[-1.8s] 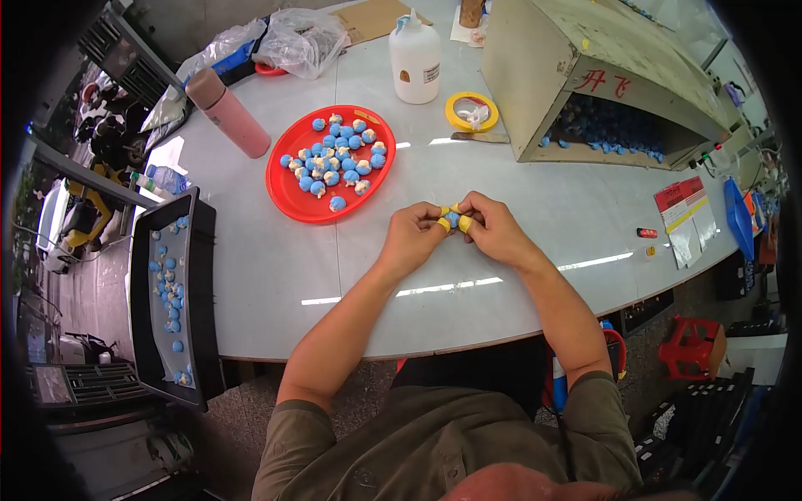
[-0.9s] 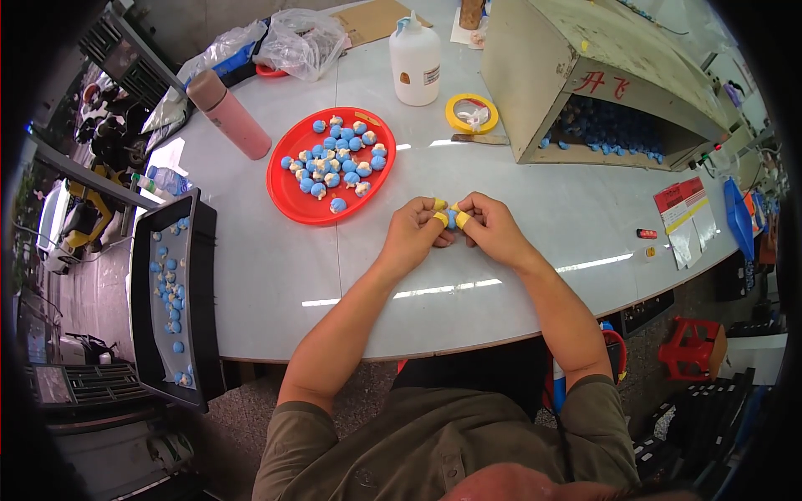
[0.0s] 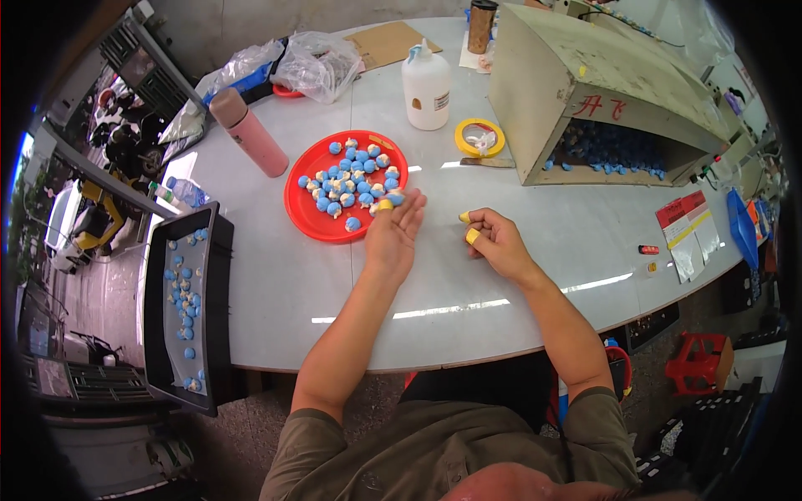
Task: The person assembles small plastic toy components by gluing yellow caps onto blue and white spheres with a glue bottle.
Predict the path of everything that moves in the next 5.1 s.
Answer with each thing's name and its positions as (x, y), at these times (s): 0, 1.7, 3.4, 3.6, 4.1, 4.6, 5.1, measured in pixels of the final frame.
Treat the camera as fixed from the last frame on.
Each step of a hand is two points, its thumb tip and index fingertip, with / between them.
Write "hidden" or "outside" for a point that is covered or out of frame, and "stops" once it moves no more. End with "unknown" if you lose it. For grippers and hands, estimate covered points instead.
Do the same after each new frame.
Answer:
blue and white toy ball: hidden (454, 240) (465, 260) (466, 262) (465, 262) (463, 254) (461, 255)
small translucent glue bottle: (642, 271) (485, 253) (504, 263) (503, 263) (498, 264) (494, 270) (493, 272)
left hand: (393, 202)/(410, 196) (458, 237)/(463, 231) (467, 261)/(469, 251) (469, 263)/(471, 254) (468, 264)/(471, 255) (462, 255)/(464, 249) (461, 255)/(462, 246)
right hand: (470, 231)/(465, 222) (479, 254)/(484, 236) (495, 261)/(497, 249) (494, 262)/(497, 250) (489, 262)/(492, 252) (483, 269)/(489, 259) (483, 270)/(489, 260)

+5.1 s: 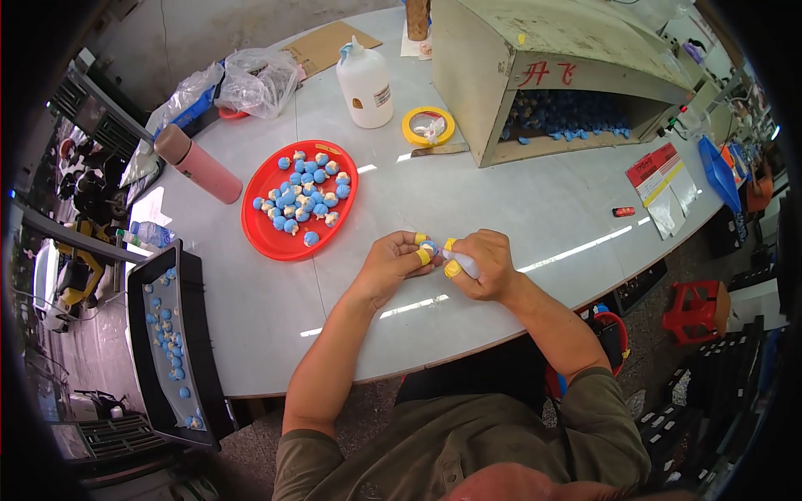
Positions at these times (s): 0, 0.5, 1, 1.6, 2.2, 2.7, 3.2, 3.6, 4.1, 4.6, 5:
blue and white toy ball: (429, 249) (430, 249) (429, 246) (427, 239) (417, 244) (421, 237) (421, 236) (421, 236) (426, 229) stops
small translucent glue bottle: (462, 263) (464, 263) (481, 241) (630, 221) (619, 235) stops
left hand: (428, 250)/(429, 239) (430, 252)/(431, 242) (428, 249)/(430, 240) (423, 240)/(425, 233) (420, 242)/(419, 234) (423, 239)/(423, 229) (424, 237)/(424, 228) (424, 238)/(423, 230) (425, 227)/(421, 219) (421, 229)/(419, 221) (418, 230)/(426, 223)
right hand: (452, 262)/(456, 251) (453, 262)/(457, 250) (470, 245)/(475, 227) (619, 216)/(626, 211) (577, 188)/(581, 178) (536, 152)/(533, 140) (536, 139)/(539, 127) (530, 142)/(533, 135) (445, 223)/(442, 217) (436, 230)/(429, 217) (442, 226)/(436, 211)

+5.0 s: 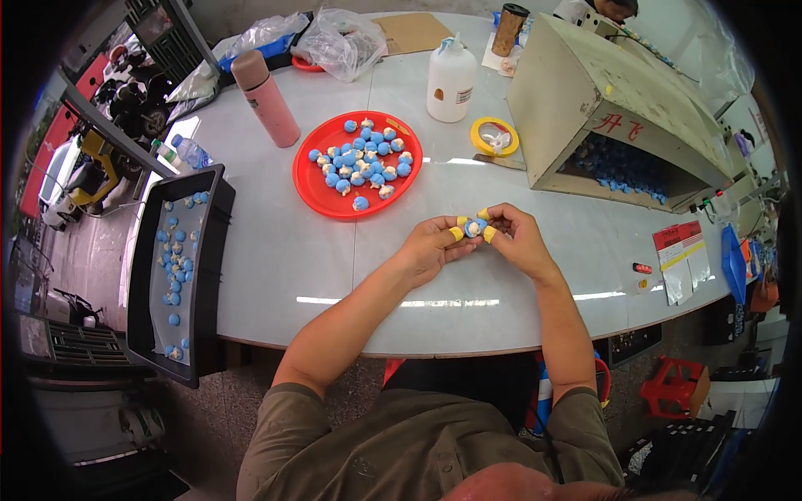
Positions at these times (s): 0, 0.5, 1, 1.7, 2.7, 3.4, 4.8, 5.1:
small blue plastic cap piece: (479, 224) (480, 230) (478, 231) (479, 231) (478, 237) hidden (471, 241) (470, 241)
right hand: (486, 229)/(484, 214) (488, 237)/(486, 221) (488, 238)/(485, 221) (490, 237)/(487, 223) (491, 239)/(487, 230) (470, 229)/(475, 235) (478, 228)/(482, 242) (479, 230)/(482, 243)

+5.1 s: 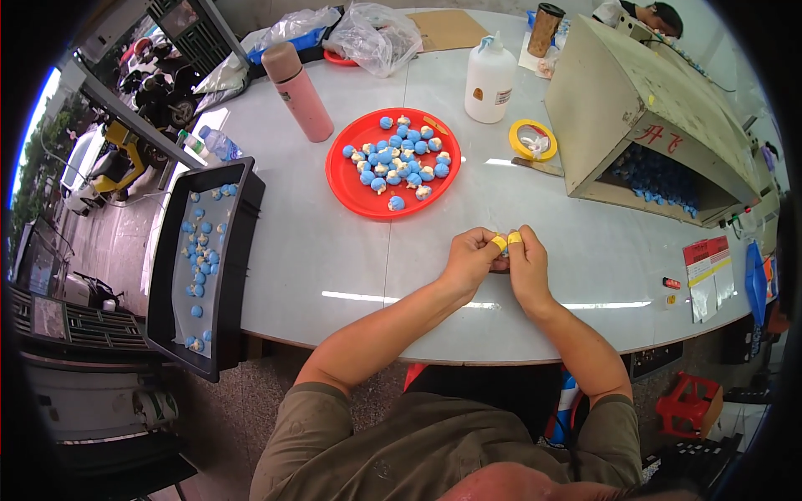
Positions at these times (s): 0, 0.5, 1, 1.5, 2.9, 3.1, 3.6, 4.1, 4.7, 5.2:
blue and white toy ball: (505, 248) (504, 248) (500, 226) (501, 236) (424, 190) stops
small translucent glue bottle: (664, 302) (664, 302) (664, 302) (664, 302) (664, 302) (664, 302) (664, 302) (664, 302) (664, 302) (617, 259)
small blue plastic cap piece: (505, 247) (505, 247) (499, 225) (500, 235) hidden hidden hidden hidden hidden hidden
blue and white toy ball: hidden hidden hidden hidden hidden hidden (601, 182) (518, 244) (499, 244) (504, 247)
left hand: (504, 236)/(504, 241) (503, 235)/(503, 240) (489, 220)/(489, 219) (492, 236)/(494, 230) (430, 187)/(450, 181) (453, 197)/(473, 197) (471, 209)/(483, 210) (513, 237)/(521, 238) (501, 246)/(502, 237) (503, 249)/(508, 241)
right hand: (515, 235)/(517, 249) (513, 233)/(516, 247) (506, 231)/(506, 224) (509, 239)/(507, 233) (550, 204)/(553, 192) (590, 189)/(597, 182) (597, 188)/(605, 180) (520, 252)/(529, 235) (667, 302)/(688, 314) (608, 261)/(615, 252)

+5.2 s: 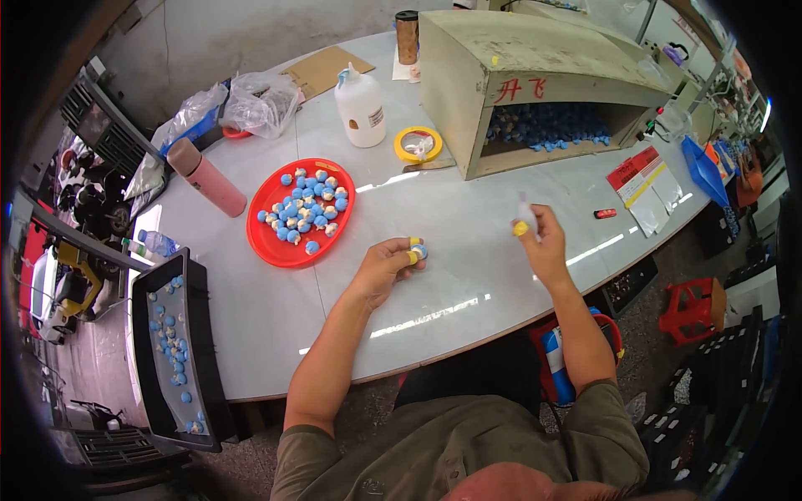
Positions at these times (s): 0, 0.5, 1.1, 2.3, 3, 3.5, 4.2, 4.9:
small translucent glue bottle: (528, 218) (451, 250) (449, 254) (448, 263) (445, 263) (486, 227) (620, 235) (598, 234)
left hand: (418, 254)/(422, 245) (420, 258)/(424, 251) (423, 261)/(427, 254) (417, 256)/(422, 250) (419, 257)/(422, 250) (412, 251)/(415, 242) (427, 258)/(420, 239) (411, 252)/(407, 240)
right hand: (522, 223)/(527, 212) (444, 255)/(446, 240) (443, 258)/(442, 245) (439, 265)/(442, 253) (437, 264)/(440, 252) (482, 233)/(487, 215) (611, 231)/(626, 225) (554, 153)/(555, 142)

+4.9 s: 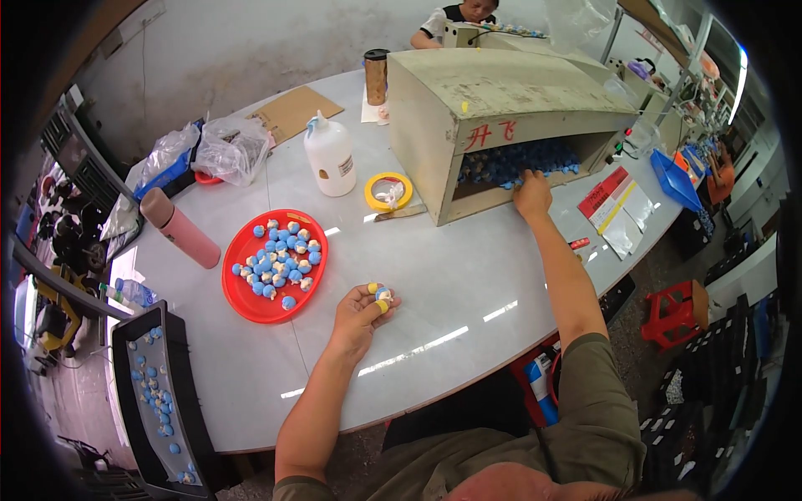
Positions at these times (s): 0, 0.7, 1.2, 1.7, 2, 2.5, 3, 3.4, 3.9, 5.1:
blue and white toy ball: (383, 296) (388, 285) (396, 284) (396, 290) (396, 290) (400, 293) (395, 300) (400, 297) (403, 300) (406, 303)
small blue plastic cap piece: hidden (391, 281) (396, 280) (398, 288) (399, 288) (401, 291) (401, 294) (401, 296) (404, 299) (407, 302)
left hand: (388, 299)/(383, 287) (390, 291)/(385, 279) (390, 289)/(390, 280) (391, 292)/(396, 284) (393, 292)/(395, 283) (395, 293)/(399, 285) (389, 288)/(398, 290) (390, 289)/(396, 291) (394, 289)/(400, 292) (398, 290)/(402, 295)
right hand: (525, 185)/(525, 174) (409, 282)/(402, 277) (405, 284)/(403, 271) (410, 291)/(403, 280) (411, 291)/(405, 280) (413, 292)/(408, 284) (400, 289)/(404, 288) (398, 282)/(408, 293) (403, 282)/(414, 294) unknown

